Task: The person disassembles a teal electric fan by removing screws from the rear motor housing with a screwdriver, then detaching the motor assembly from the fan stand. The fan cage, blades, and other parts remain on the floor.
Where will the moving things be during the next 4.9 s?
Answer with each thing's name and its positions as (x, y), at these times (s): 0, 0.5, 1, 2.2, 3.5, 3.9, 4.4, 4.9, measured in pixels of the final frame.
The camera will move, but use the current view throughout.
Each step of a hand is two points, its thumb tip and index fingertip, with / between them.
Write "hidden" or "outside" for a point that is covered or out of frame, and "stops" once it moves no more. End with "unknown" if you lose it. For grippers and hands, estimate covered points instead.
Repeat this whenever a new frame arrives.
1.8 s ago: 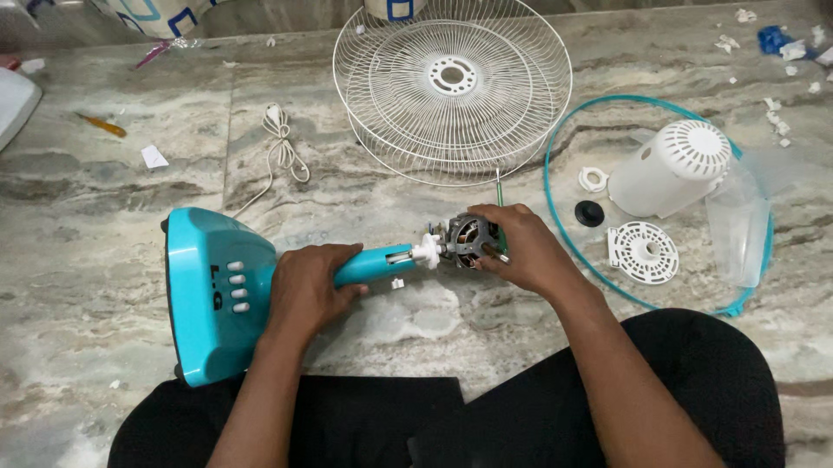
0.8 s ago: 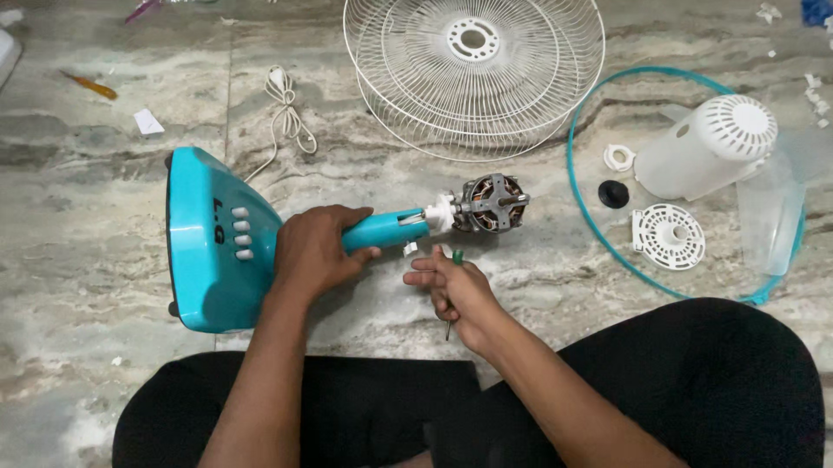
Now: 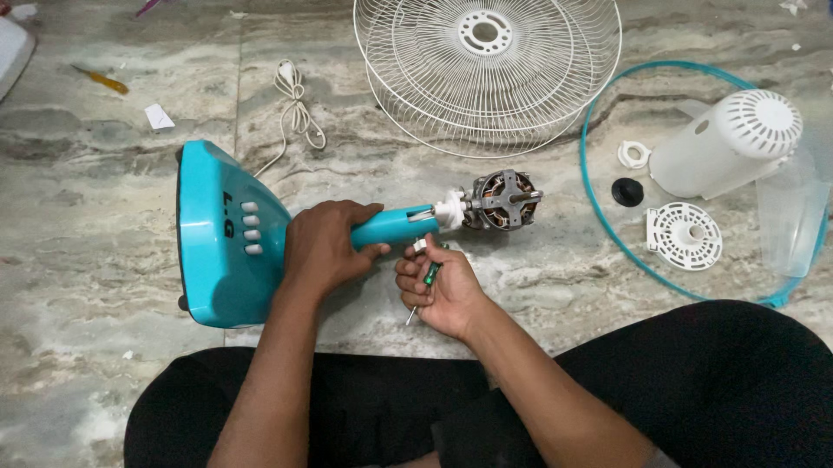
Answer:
green-handled screwdriver: (427, 285) (423, 283) (426, 279) (430, 273) (421, 284) (421, 281) (435, 259) (421, 287)
right hand: (429, 232)/(414, 255) (427, 231)/(415, 252) (428, 230)/(414, 253) (419, 232)/(413, 250) (435, 233)/(402, 259) (410, 242)/(411, 254) (400, 247)/(418, 252) (433, 240)/(401, 260)

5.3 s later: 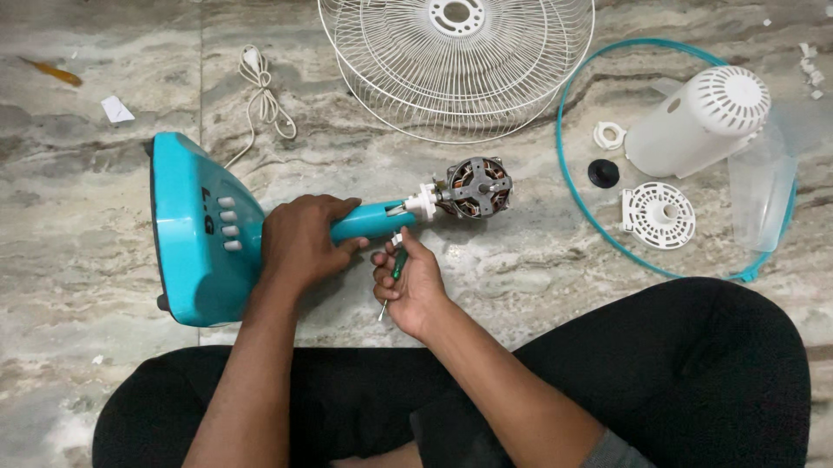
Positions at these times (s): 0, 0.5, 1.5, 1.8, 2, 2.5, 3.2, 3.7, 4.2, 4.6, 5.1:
green-handled screwdriver: (394, 276) (404, 286) (406, 271) (407, 280) (409, 278) (408, 279) (417, 286) (411, 283) stops
right hand: (410, 228)/(390, 250) (415, 232)/(396, 253) (389, 240)/(393, 249) (415, 235)/(391, 253) (417, 233)/(397, 252) (416, 238)/(393, 253) (432, 237)/(418, 250) (410, 238)/(405, 249) stops

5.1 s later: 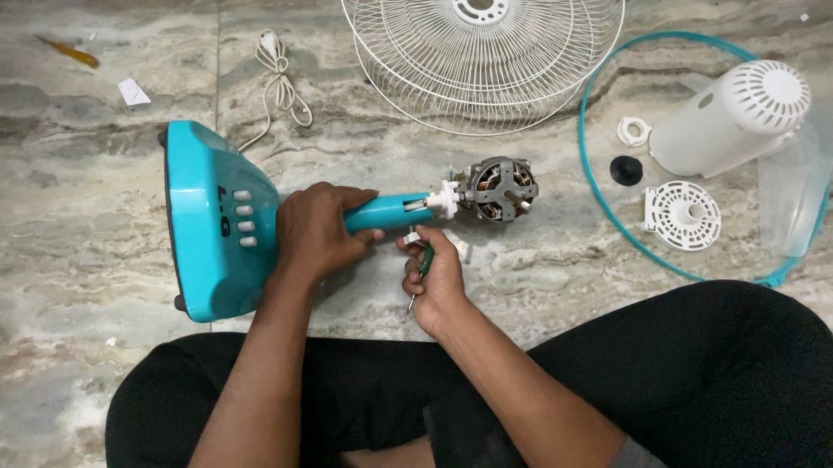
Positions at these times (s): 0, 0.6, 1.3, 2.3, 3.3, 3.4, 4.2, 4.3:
green-handled screwdriver: (423, 270) (424, 267) (428, 269) (427, 268) (434, 245) (434, 244) (423, 281) (457, 262)
white wing knob screw: (413, 237) (412, 237) (411, 235) (414, 236) (417, 240) (417, 241) (420, 293) (458, 275)
left hand: (379, 237)/(375, 194) (379, 237)/(375, 194) (375, 235)/(371, 193) (379, 235)/(376, 193) (398, 238)/(403, 193) (397, 234)/(404, 199) (408, 226)/(406, 196) (411, 229)/(412, 197)
right hand: (426, 226)/(420, 240) (431, 224)/(414, 242) (435, 226)/(428, 243) (430, 225)/(427, 242) (402, 239)/(401, 243) (401, 239)/(403, 244) (410, 293)/(423, 295) (441, 282)/(451, 282)

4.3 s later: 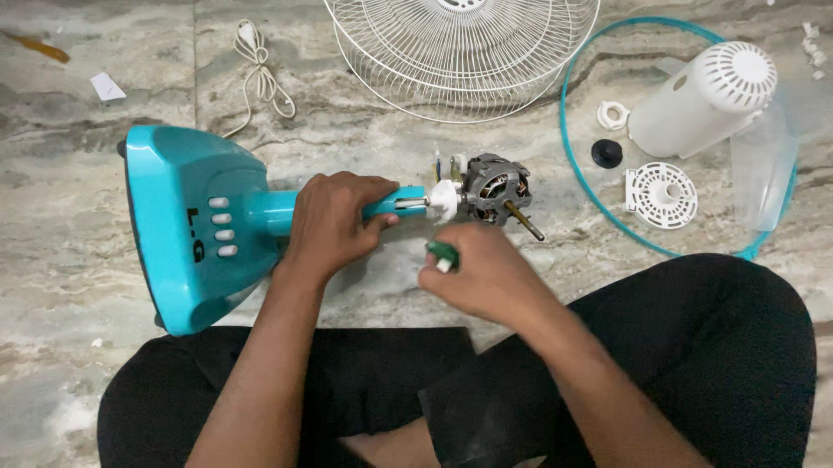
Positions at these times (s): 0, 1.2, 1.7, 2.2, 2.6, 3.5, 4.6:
teal fan stand with motor: (273, 216) (269, 219) (270, 215) (271, 214) (272, 205) (306, 198) (311, 200)
green-handled screwdriver: (442, 252) (654, 121) (627, 140) (577, 132) (495, 173) (513, 160) (520, 157)
white wing knob screw: (442, 265) (621, 143) (601, 166) (602, 174) (603, 181) stops
left hand: (397, 220)/(396, 188) (394, 221)/(391, 188) (392, 219)/(388, 186) (390, 225)/(389, 191) (377, 223)/(380, 189) (399, 223)/(400, 184) (240, 205)/(223, 185)
right hand: (427, 273)/(437, 272) (625, 149)/(627, 139) (603, 176)/(638, 154) (538, 146)/(555, 154) (457, 208)/(493, 181) (471, 194)/(516, 158) (481, 179)/(518, 156)

